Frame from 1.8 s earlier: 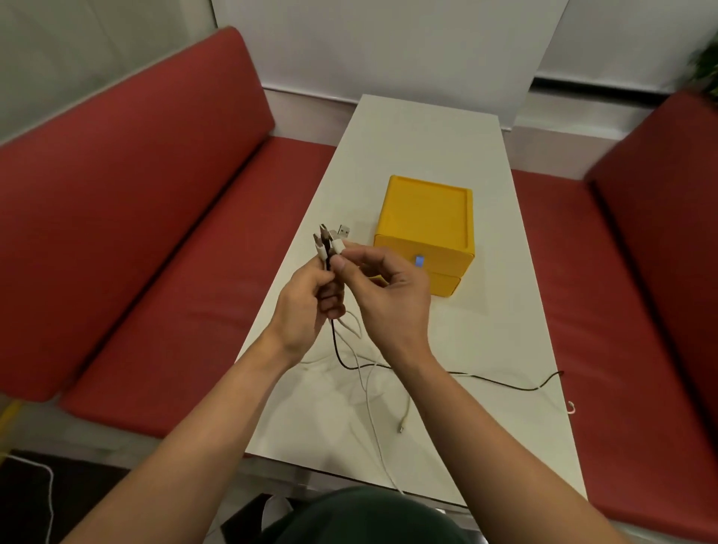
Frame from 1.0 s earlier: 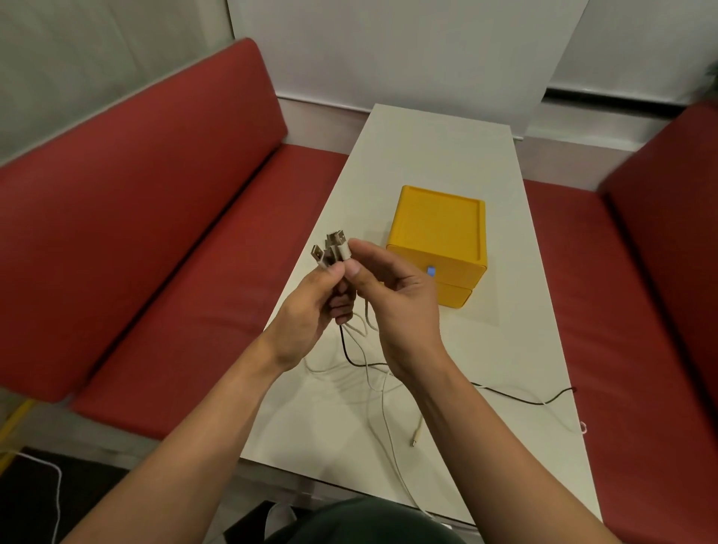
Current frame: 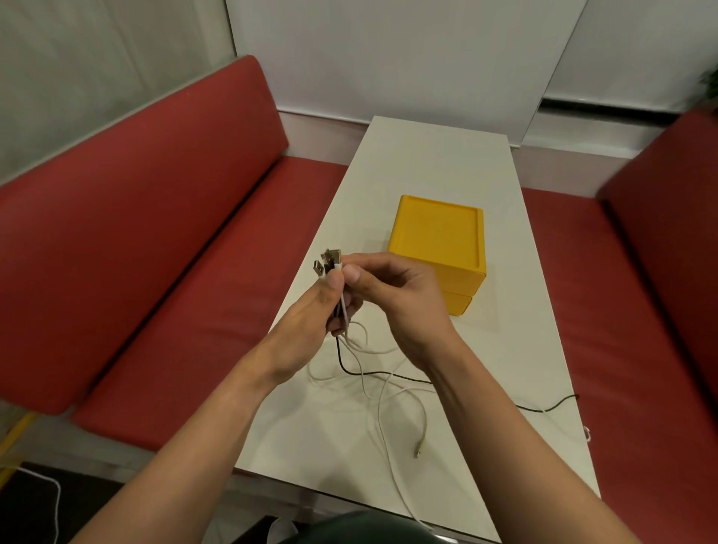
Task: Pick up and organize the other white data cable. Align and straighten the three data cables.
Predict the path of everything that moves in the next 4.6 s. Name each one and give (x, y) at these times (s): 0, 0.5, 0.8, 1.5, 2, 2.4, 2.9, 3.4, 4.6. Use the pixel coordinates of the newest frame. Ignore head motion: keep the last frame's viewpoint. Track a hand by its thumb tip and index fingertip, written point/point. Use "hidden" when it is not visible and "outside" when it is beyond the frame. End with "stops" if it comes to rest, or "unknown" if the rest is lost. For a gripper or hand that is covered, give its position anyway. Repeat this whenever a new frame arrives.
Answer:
bundle of white and black data cables: (348, 348) (349, 347) (347, 347) (349, 350) (346, 349) (345, 354) (350, 357) (340, 331) (378, 349)
left hand: (342, 263)/(381, 271) (366, 271)/(360, 314) (347, 267)/(360, 297) (357, 265)/(342, 315) (347, 273)/(355, 298) (355, 283)/(353, 302) (352, 283)/(364, 296) (294, 226)/(307, 263) (248, 251)/(252, 277)
right hand: (347, 271)/(346, 260) (348, 270)/(342, 261) (357, 257)/(349, 245) (354, 252)/(341, 246) (322, 279)/(324, 234) (334, 270)/(331, 241) (335, 261)/(332, 243) (315, 293)/(321, 286) (450, 402)/(461, 384)

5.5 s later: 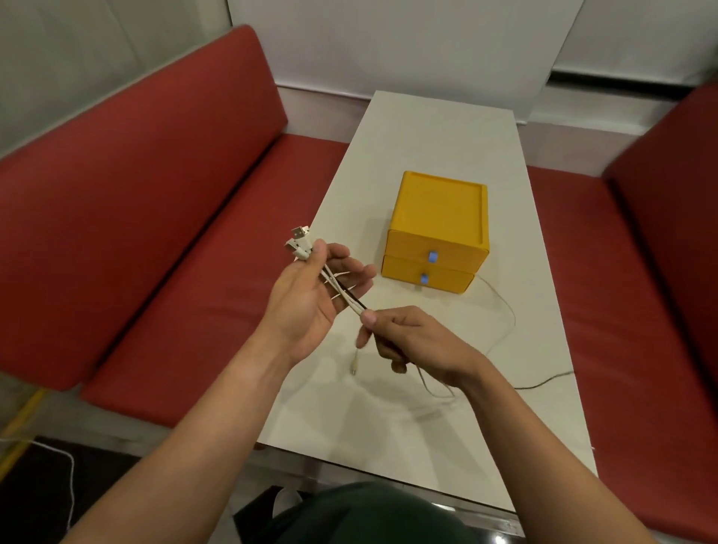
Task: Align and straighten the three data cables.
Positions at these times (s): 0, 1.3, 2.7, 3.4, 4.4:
bundle of white and black data cables: (359, 308) (368, 277) (365, 278) (372, 271) (383, 272)
left hand: (317, 241)/(346, 253) (351, 245)/(359, 253) (335, 253)/(347, 234) (340, 246)/(335, 235) (365, 270)/(357, 285)
right hand: (362, 313)/(360, 342) (377, 278)/(376, 287) (377, 281)/(363, 283) (388, 271)/(381, 282) (396, 274)/(403, 288)

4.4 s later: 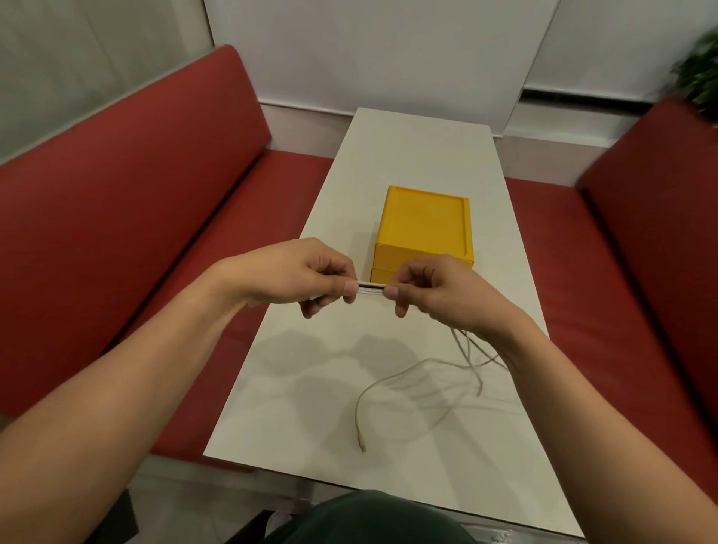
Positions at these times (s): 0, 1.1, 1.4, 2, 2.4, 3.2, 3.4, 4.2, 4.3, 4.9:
bundle of white and black data cables: (372, 287) (374, 293) (375, 285) (379, 288) (371, 284) (390, 287) (384, 283) (394, 279) (393, 276) (394, 270)
left hand: (355, 285)/(347, 301) (335, 281)/(326, 300) (340, 280)/(330, 298) (346, 284)/(340, 300) (340, 281)/(336, 298) (372, 280)/(366, 298) (367, 276)/(360, 293) (379, 273)/(373, 284) (379, 268)/(372, 281) (379, 264)/(368, 277)
right hand: (385, 288)/(393, 301) (403, 294)/(420, 320) (414, 280)/(427, 307) (409, 282)/(427, 309) (402, 281)/(416, 310) (411, 285)/(411, 304) (402, 283)/(410, 304) (411, 281)/(410, 291) (411, 276)/(410, 288) (409, 269)/(406, 278)

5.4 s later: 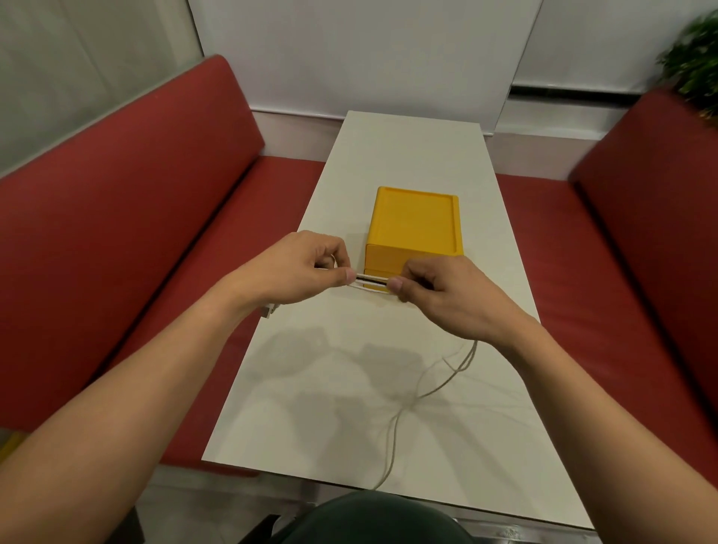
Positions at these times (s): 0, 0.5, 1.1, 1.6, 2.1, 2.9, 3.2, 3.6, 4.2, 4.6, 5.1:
bundle of white and black data cables: (372, 282) (373, 277) (372, 276) (374, 279) (357, 286) (377, 264) (379, 260) (383, 274) (371, 284) (382, 289) (368, 292)
left hand: (356, 273)/(348, 281) (353, 274)/(336, 284) (350, 270)/(341, 289) (358, 270)/(349, 292) (318, 268)/(304, 289) (327, 255)/(315, 277) (329, 249)/(316, 271) (324, 260)/(305, 281) (320, 268)/(292, 289) (337, 287)/(319, 312) (314, 305)/(321, 314)
right hand: (393, 280)/(407, 300) (394, 276)/(411, 298) (391, 273)/(408, 298) (396, 279)/(412, 304) (389, 298)/(390, 323) (410, 279)/(437, 279) (425, 280)/(427, 283) (447, 283)/(444, 307) (422, 288)/(428, 313) (430, 283)/(447, 304) (423, 275)/(443, 307)

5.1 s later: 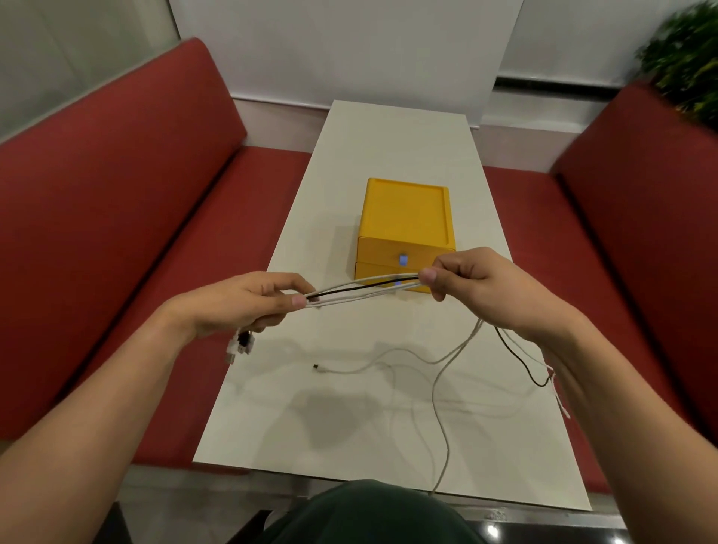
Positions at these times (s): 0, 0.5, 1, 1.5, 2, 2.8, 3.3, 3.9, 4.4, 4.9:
bundle of white and black data cables: (366, 286) (408, 271) (408, 276) (400, 266) (398, 277) (402, 285) (382, 281) (403, 265) (383, 267) (403, 274)
left hand: (309, 300)/(317, 308) (405, 281)/(399, 307) (390, 264)/(383, 290) (377, 255)/(361, 285) (376, 266)/(356, 286) (372, 277)/(352, 302) (358, 269)/(341, 291) (378, 265)/(358, 289) (341, 269)/(338, 286) (391, 270)/(385, 289)
right hand: (422, 267)/(442, 300) (416, 261)/(433, 292) (429, 278)/(436, 285) (427, 268)/(429, 278) (421, 288)/(428, 294) (427, 285)/(453, 297) (404, 296)/(435, 314) (429, 263)/(440, 275) (427, 265)/(430, 279) (415, 273)/(418, 287)

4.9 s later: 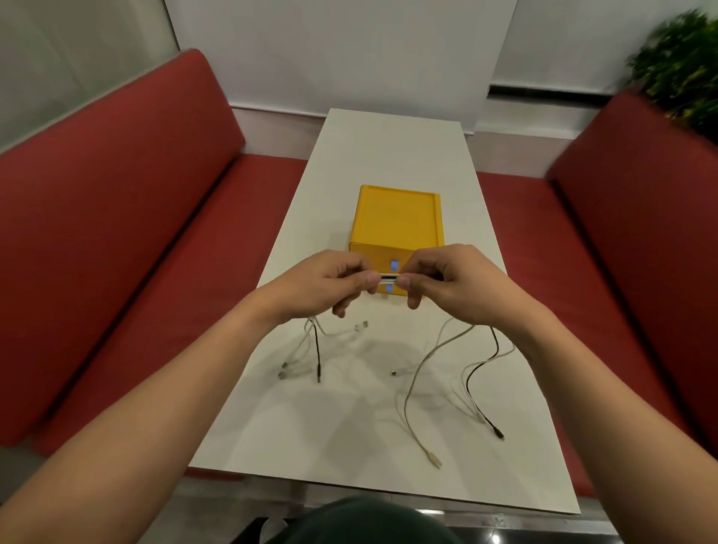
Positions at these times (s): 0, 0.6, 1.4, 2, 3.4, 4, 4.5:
bundle of white and black data cables: (388, 278) (395, 285) (404, 278) (387, 275) (391, 264) stops
left hand: (377, 275)/(371, 293) (372, 279)/(361, 295) (381, 273)/(367, 289) (362, 271)/(346, 290) (367, 257)/(355, 279) (373, 265)/(358, 289) (372, 255)/(357, 283)
right hand: (399, 278)/(403, 291) (416, 284)/(419, 291) (427, 277)/(428, 291) (415, 271)/(415, 286) (415, 267)/(424, 281) (418, 276)/(417, 282) (406, 283)/(410, 266)

